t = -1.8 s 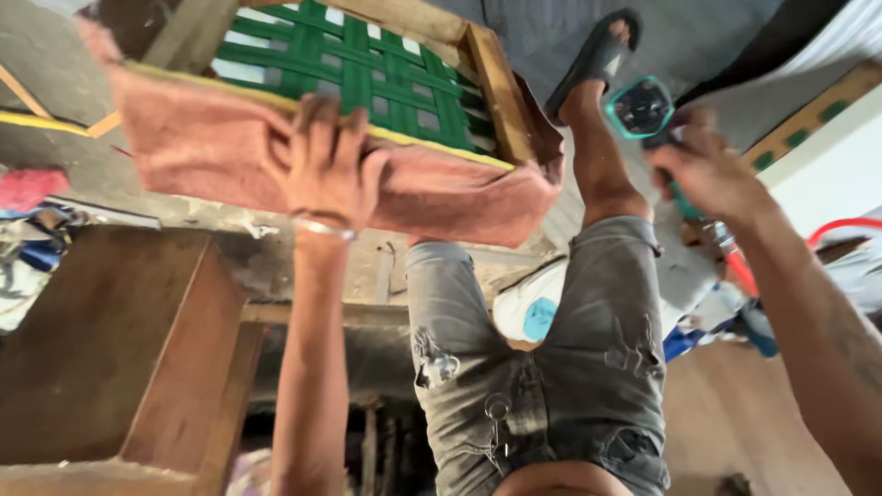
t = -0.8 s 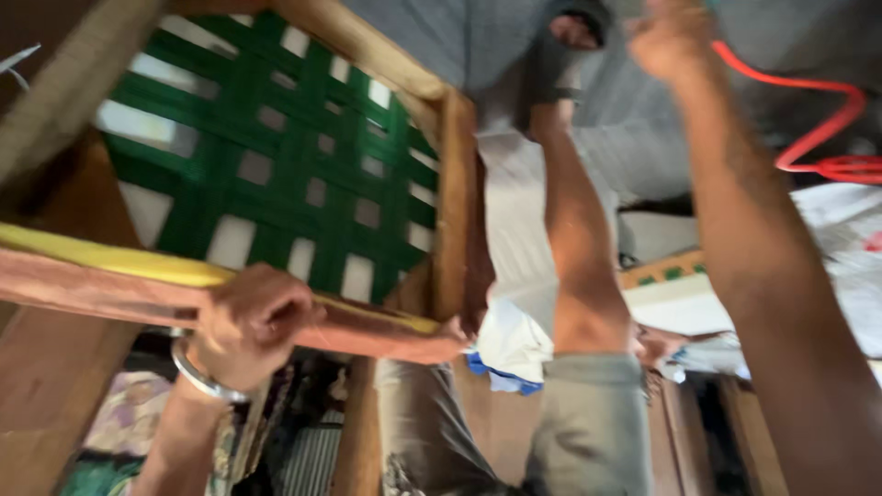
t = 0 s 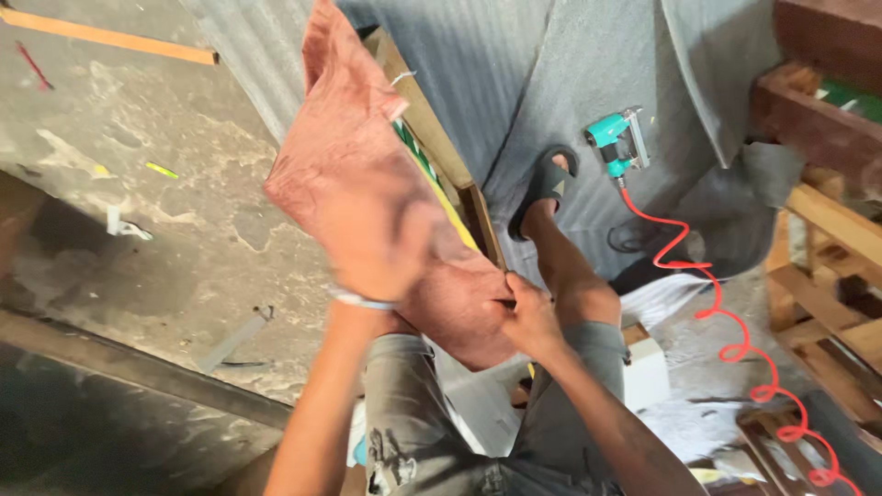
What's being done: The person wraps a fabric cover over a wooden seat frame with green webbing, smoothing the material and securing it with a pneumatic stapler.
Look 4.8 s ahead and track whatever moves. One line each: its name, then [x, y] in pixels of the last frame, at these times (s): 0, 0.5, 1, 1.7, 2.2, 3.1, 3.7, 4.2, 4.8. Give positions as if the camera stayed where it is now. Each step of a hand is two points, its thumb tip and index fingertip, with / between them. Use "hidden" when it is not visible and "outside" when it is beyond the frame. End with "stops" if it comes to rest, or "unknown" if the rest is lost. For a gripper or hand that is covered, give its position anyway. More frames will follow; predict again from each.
wooden seat frame with green webbing: [430, 158] [422, 82] hidden hidden hidden hidden hidden [414, 55] [424, 64]
pinkish-brown velvet fabric cover: [379, 193] [393, 161] [346, 140] [306, 151] [312, 151] [434, 145] [414, 128] [394, 133] [406, 145]
left hand: [440, 208]/[407, 180] [354, 162]/[312, 141] [302, 164]/[297, 138] [288, 171]/[269, 133] [371, 188]/[272, 164] [403, 84]/[396, 64] [379, 37]/[381, 53] [344, 31]/[356, 50] [354, 36]/[361, 45]
right hand: [491, 297]/[507, 280] [427, 157]/[429, 124] [397, 116]/[402, 113] [392, 114]/[390, 106] [379, 130]/[384, 96] [479, 102]/[496, 113] [459, 94]/[464, 86] [426, 110]/[442, 104] [428, 117]/[429, 117]

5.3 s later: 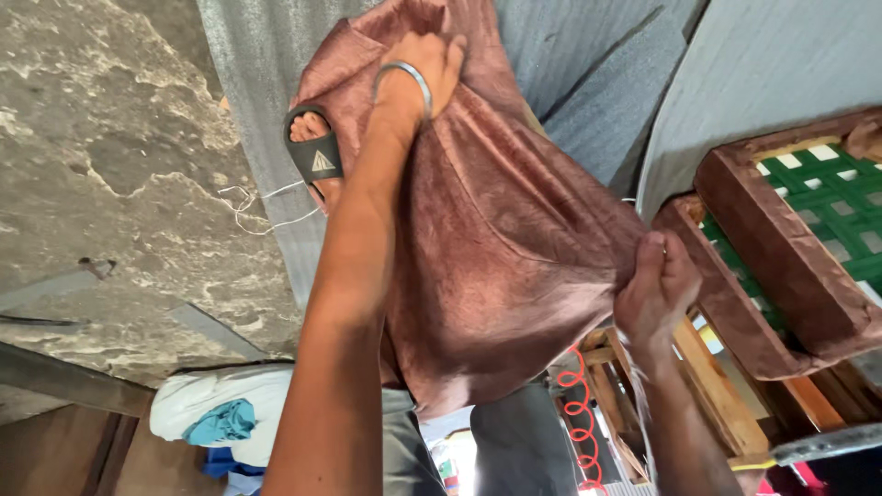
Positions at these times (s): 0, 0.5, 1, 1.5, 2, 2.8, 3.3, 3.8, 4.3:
wooden seat frame with green webbing: [532, 124] [554, 120] [567, 130] [515, 59] hidden hidden hidden hidden hidden
pinkish-brown velvet fabric cover: [489, 214] [493, 190] [501, 216] [471, 204] [443, 181] [469, 188] [484, 193] [488, 194] [455, 178]
left hand: [463, 39]/[441, 49] [535, 292]/[530, 241] [512, 307]/[438, 198] [523, 298]/[428, 184] [526, 300]/[434, 190] [412, 158]/[407, 134] [406, 106]/[352, 77] [363, 79]/[353, 85] [370, 39]/[354, 38]
right hand: [656, 232]/[638, 254] [622, 227]/[595, 243] [588, 252]/[591, 249] [504, 154]/[530, 155] [544, 123]/[585, 114] [458, 165]/[436, 127] [431, 55]/outside [425, 32]/outside [397, 16]/[401, 3]

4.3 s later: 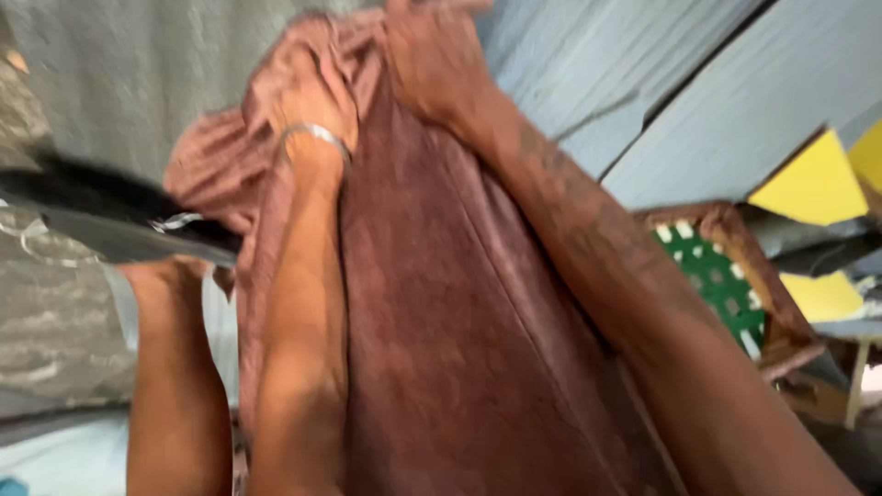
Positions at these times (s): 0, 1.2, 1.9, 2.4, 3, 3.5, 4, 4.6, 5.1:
wooden seat frame with green webbing: hidden [692, 230] [680, 429] [627, 403] [582, 360] [605, 362] [596, 358] [619, 373] [622, 340]
pinkish-brown velvet fabric cover: [427, 262] [600, 400] [728, 436] [690, 376] [636, 343] [655, 350] [626, 332] [588, 444] [590, 399]
left hand: [329, 57]/[301, 45] [630, 385]/[590, 316] outside/[751, 477] outside outside [653, 466]/[681, 466] [591, 442]/[618, 427] outside/[621, 454] outside/[688, 458]
right hand: [383, 46]/[389, 27] [664, 438]/[629, 425] outside outside outside outside [594, 470]/[582, 446] [553, 450]/[550, 478] [523, 407]/[524, 433]

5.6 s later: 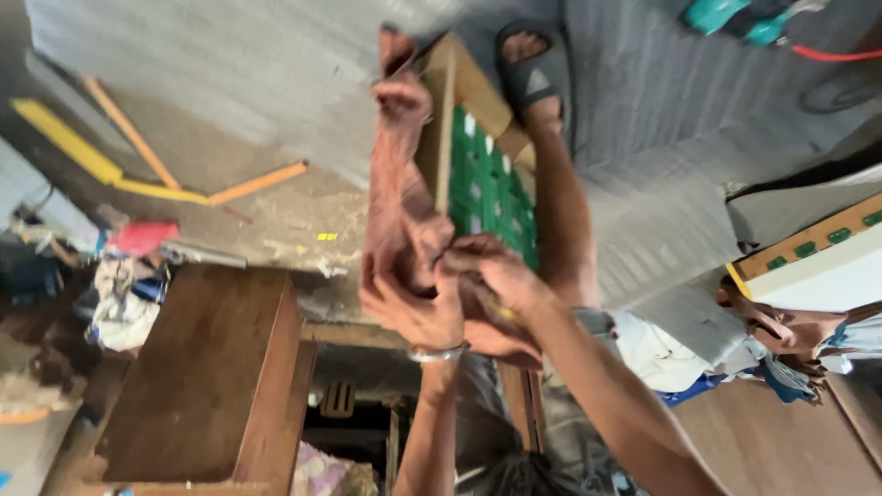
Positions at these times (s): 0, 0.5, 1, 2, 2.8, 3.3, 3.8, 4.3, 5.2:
wooden seat frame with green webbing: [482, 186] [507, 189] [497, 198] [474, 188] [467, 201] [448, 230] hidden hidden hidden
pinkish-brown velvet fabric cover: [407, 227] [414, 210] [411, 225] [405, 215] [397, 215] [406, 257] [490, 272] [496, 270] [470, 266]
teal pneumatic stapler with red hose: [741, 17] [741, 17] [669, 95] [516, 262] outside [688, 8] stops
left hand: [448, 263]/[383, 252] [449, 271]/[372, 257] [449, 272]/[358, 270] [469, 257]/[360, 263] [431, 267]/[372, 260] [450, 271]/[393, 245] [432, 306]/[425, 276] [477, 333]/[453, 288] [536, 327]/[501, 301]
right hand: [451, 262]/[445, 265] [739, 16]/[752, 1] unknown

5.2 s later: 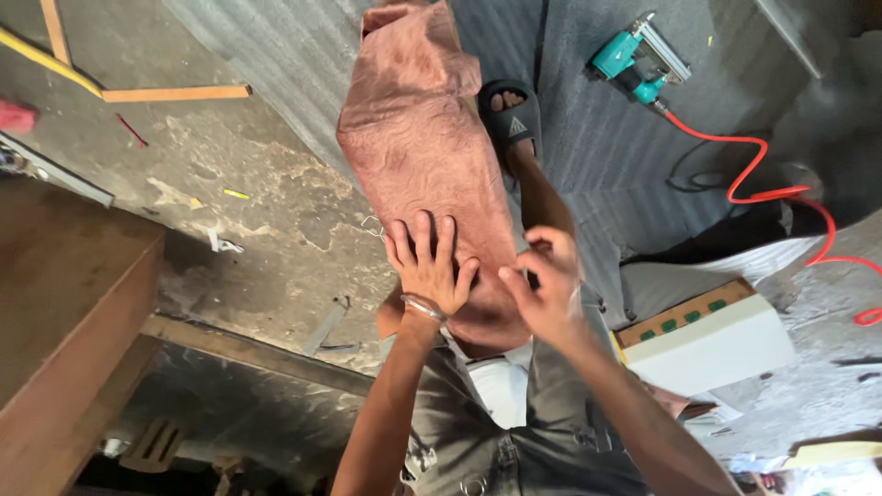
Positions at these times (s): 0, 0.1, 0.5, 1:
pinkish-brown velvet fabric cover: [430, 172] [430, 169] [449, 161] [467, 168]
left hand: [476, 260]/[449, 219] [464, 264]/[438, 219] [386, 240]/[405, 198] [379, 214]/[378, 182]
right hand: [508, 266]/[523, 268] [501, 277]/[512, 270] [504, 287]/[505, 268] [489, 290]/[484, 250]

